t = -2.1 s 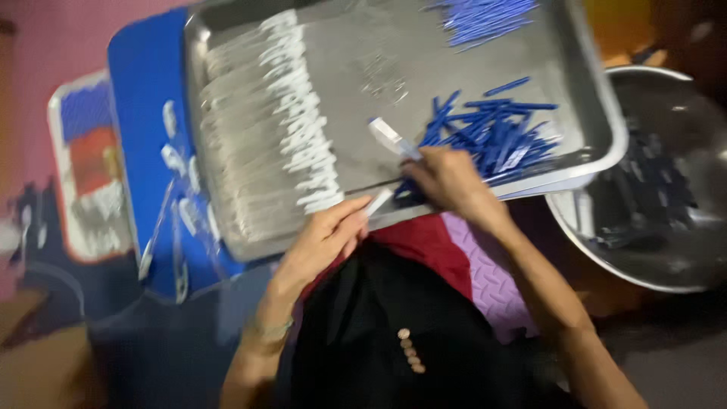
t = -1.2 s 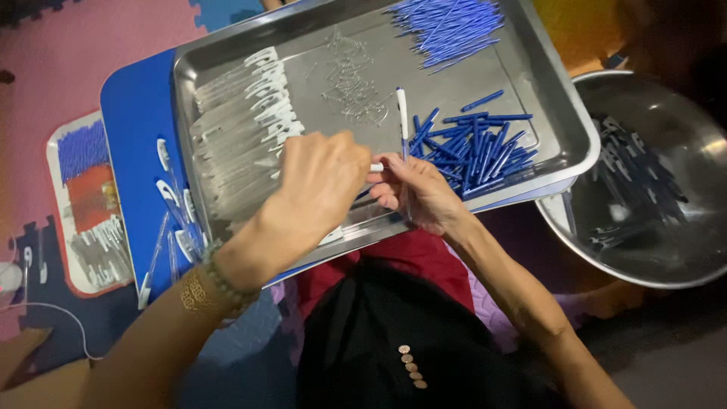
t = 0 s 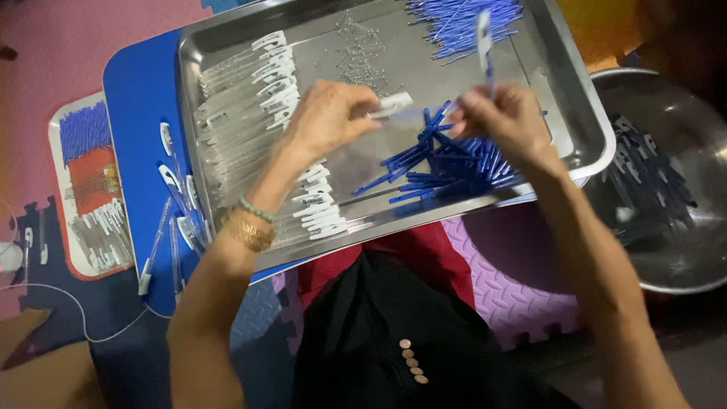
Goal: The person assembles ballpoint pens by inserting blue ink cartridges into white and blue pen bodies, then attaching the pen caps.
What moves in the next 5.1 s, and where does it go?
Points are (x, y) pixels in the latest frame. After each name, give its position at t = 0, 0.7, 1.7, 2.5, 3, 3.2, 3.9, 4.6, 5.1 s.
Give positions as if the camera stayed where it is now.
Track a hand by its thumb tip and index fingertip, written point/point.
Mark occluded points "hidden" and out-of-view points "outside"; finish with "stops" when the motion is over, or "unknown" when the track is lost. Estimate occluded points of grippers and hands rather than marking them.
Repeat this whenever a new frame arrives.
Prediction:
clear pen with white clip and blue button: (488, 62) (568, 24) (518, 119) (516, 124) (379, 158) (407, 130) (459, 167) (444, 202) (426, 246)
clear pen barrel with white clip: (373, 111) (279, 80) hidden hidden hidden hidden hidden hidden hidden
clear pen with white clip: (156, 247) (156, 247) (150, 239) (82, 240) (282, 230) (323, 238) (340, 221) stops
thin blue ink refill: (437, 111) (480, 58) stops
left hand: (375, 135)/(377, 121) (284, 85)/(284, 82) (168, 242)/(154, 225) (101, 232)/(96, 221) (294, 233)/(282, 220) (306, 257)/(317, 225) (357, 229)/(357, 201) (364, 231)/(359, 196) (360, 223)/(359, 197)
right hand: (462, 93)/(459, 100) (545, 37)/(535, 36) (494, 141)/(489, 138) (491, 149)/(469, 176) (365, 195)/(354, 188) (388, 176)/(380, 167) (440, 164)/(411, 185) (366, 207)/(382, 200) (369, 225)/(371, 220)

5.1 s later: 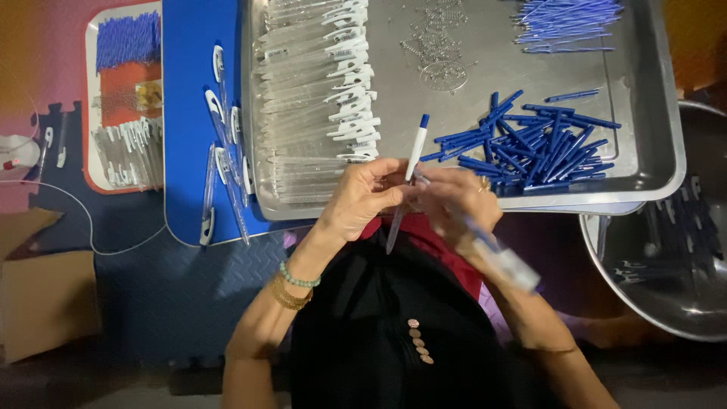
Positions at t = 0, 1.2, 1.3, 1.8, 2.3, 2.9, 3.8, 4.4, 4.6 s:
clear pen with white clip and blue button: (477, 232) (553, 71) (568, 69) (509, 109) (549, 80) (654, 59) (631, 20) (696, 45) (724, 56)
clear pen with white clip: (407, 184) (407, 234) (406, 235) (396, 234) (396, 208) (385, 125) (438, 63) (339, 20) (309, 51)
thin blue ink refill: hidden (449, 175) (450, 176) (441, 172) (463, 151) (538, 106) (543, 48) (568, 52) (568, 52)
left hand: (418, 193)/(420, 166) (419, 242)/(439, 177) (418, 244)/(439, 181) (408, 242)/(428, 176) (410, 217)/(436, 161) (409, 136)/(426, 109) (446, 66)/(447, 71) (356, 26)/(365, 7) (325, 62)/(328, 45)
right hand: (421, 197)/(425, 193) (527, 96)/(512, 102) (539, 94)/(522, 99) (500, 136)/(489, 124) (514, 104)/(499, 123) (606, 75)/(594, 85) (601, 12)/(598, 24) (694, 22)/(690, 17) (684, 73)/(671, 67)

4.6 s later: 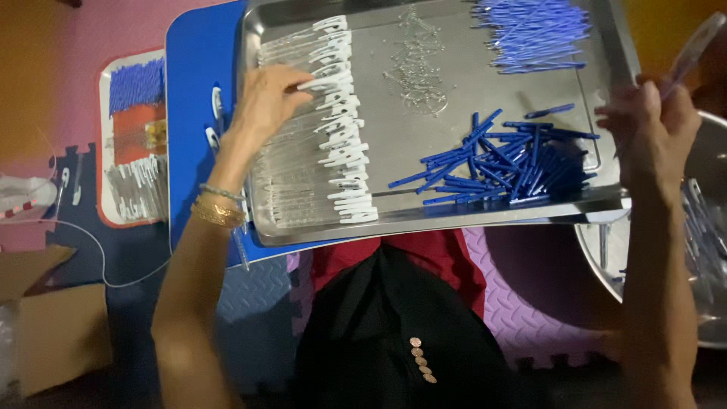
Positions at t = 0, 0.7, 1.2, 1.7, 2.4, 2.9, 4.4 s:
clear pen with white clip and blue button: (679, 68) (626, 110) (628, 113) (426, 146) (441, 139) (514, 150) (475, 220)
clear pen with white clip: (211, 227) (211, 227) (190, 219) (333, 183) (399, 228) (400, 207) (400, 206)
dark blue plastic plunger tube: hidden hidden hidden (391, 187) (402, 167) (410, 154) (411, 147)
left hand: (313, 96)/(315, 81) (216, 172)/(201, 157) (186, 208)/(190, 206) (328, 182)/(310, 177) (405, 231)/(413, 198) (402, 215)/(410, 194) (409, 213)/(412, 180)
right hand: (644, 86)/(633, 80) (599, 121)/(586, 119) (609, 128)/(572, 144) (410, 179)/(395, 162) (423, 173)/(417, 162) (525, 149)/(480, 159) (425, 202)/(426, 208)

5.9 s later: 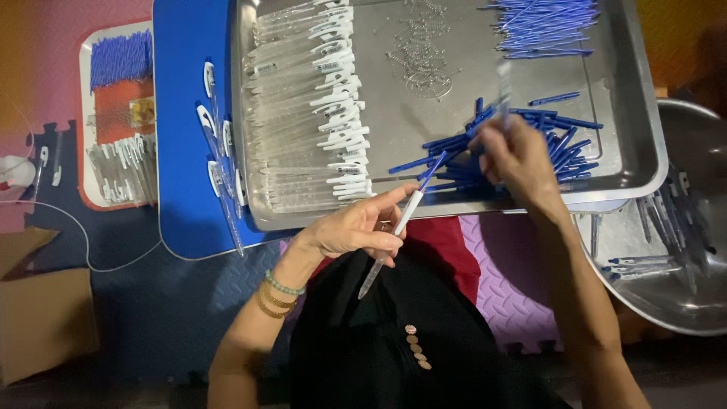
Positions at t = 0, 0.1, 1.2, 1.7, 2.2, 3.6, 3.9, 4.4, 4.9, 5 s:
clear pen with white clip and blue button: (504, 108) (485, 121) (607, 55) (622, 55) (648, 23) (614, 79) (645, 92) (445, 152) (484, 136) (486, 141)
clear pen with white clip: (391, 242) (391, 242) (374, 74) (366, 44) (298, 50) hidden hidden hidden hidden hidden
clear pen with white clip: (215, 144) (215, 144) (215, 144) (215, 144) (215, 144) (205, 141) (166, 127) (316, 132) (354, 155) (357, 156)
thin blue ink refill: (429, 176) (430, 176) (515, 87) (529, 82) (561, 57) (543, 66) stops
dark blue plastic plunger tube: hidden hidden hidden hidden hidden hidden hidden (284, 67) (356, 90) (361, 92)
left hand: (399, 247)/(416, 185) (399, 246)/(417, 186) (357, 64)/(372, 80) (369, 36)/(378, 49) (315, 61)/(318, 44) (204, 137)/(201, 146) (174, 117)/(167, 98) (321, 123)/(328, 88) (370, 164)/(375, 140) (372, 165)/(377, 141)
right hand: (485, 127)/(482, 131) (474, 143)/(472, 138) (572, 61)/(563, 70) (585, 58)/(581, 61) (612, 30)/(620, 23) (579, 96)/(574, 89) (629, 99)/(569, 125) (415, 168)/(407, 154) (415, 158)/(428, 137) (412, 152)/(420, 137)

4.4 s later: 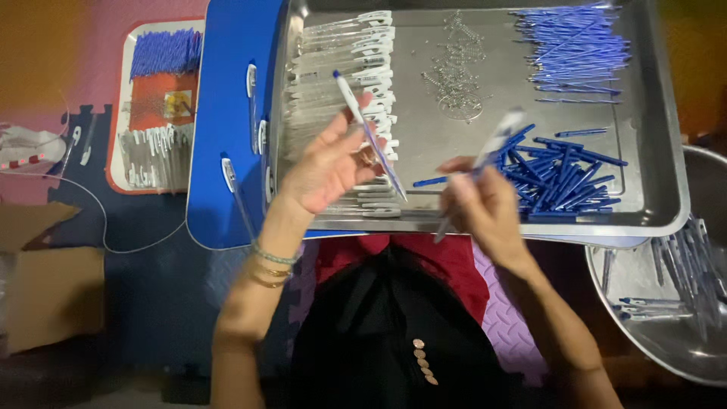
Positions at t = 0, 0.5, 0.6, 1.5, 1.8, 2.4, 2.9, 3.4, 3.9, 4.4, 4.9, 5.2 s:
clear pen with white clip and blue button: (479, 170) (521, 159) (523, 164) (521, 164) (505, 189) (514, 178) (523, 181) (495, 125) (560, 87) (536, 105) (501, 137) (515, 151)
clear pen with white clip: (370, 136) (400, 162) (402, 164) (415, 170) (418, 176) (421, 180) (419, 184) (427, 208) (410, 234) (395, 245) (383, 247) (399, 239)
thin blue ink refill: hidden hidden hidden hidden hidden hidden hidden hidden (452, 188) (445, 195) (438, 194) (453, 188)
dark blue plastic plunger tube: (337, 75) (401, 104) (405, 106) (423, 117) (426, 118) (436, 125) (438, 129) (464, 142) (491, 156) (495, 155) hidden hidden
left hand: (365, 130)/(373, 99) (405, 174)/(411, 152) (406, 175)/(414, 153) (425, 184)/(423, 160) (428, 184)/(424, 165) (431, 186)/(430, 165) (427, 193)/(430, 168) (433, 220)/(446, 177) (418, 246)/(440, 187) (403, 254)/(427, 199) (393, 256)/(418, 204) (407, 247)/(432, 192)
right hand: (449, 183)/(442, 169) (452, 173)/(466, 154) (450, 167)/(458, 154) (442, 160)/(451, 159) (433, 167)/(445, 165) (444, 166)/(453, 166) (459, 164)/(458, 169) (454, 157)/(456, 164) (523, 112)/(507, 134) (526, 132)/(505, 135) (491, 161)/(496, 169) (484, 173)/(478, 159)

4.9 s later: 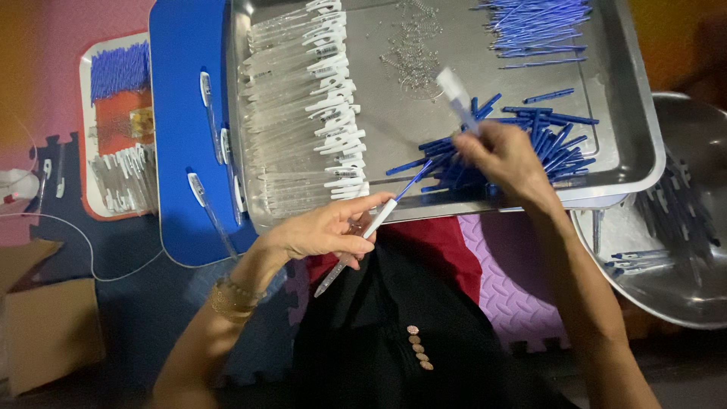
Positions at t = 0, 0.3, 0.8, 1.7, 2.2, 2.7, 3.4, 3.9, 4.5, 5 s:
clear pen with white clip and blue button: (466, 114) (480, 128) (551, 59) (620, 17) (626, 22) (638, 38) (593, 90) (503, 130) (485, 150) (486, 147)
clear pen with white clip: (356, 247) (367, 238) (363, 224) (362, 6) (291, 37) hidden hidden hidden hidden hidden
clear pen with white clip: (210, 116) (210, 116) (210, 116) (210, 116) (210, 116) (194, 93) (177, 104) (344, 162) (373, 179) (378, 182)
thin blue ink refill: (411, 182) (425, 173) (465, 133) (545, 65) (540, 67) stops
left hand: (371, 252)/(390, 196) (382, 242)/(402, 182) (380, 227)/(400, 176) (379, 68)/(396, 42) (296, 55)/(288, 61) (215, 80)/(210, 57) (181, 112)/(186, 99) (350, 179)/(358, 144) (380, 188)/(393, 156) (394, 192)/(398, 149)
right hand: (459, 140)/(467, 147) (451, 155)/(444, 141) (512, 93)/(502, 103) (594, 29)/(588, 33) (600, 45)/(591, 52) (612, 56)/(594, 70) (583, 94)/(559, 113) (448, 149)/(457, 139) (408, 158)/(425, 150) (410, 159)/(427, 150)

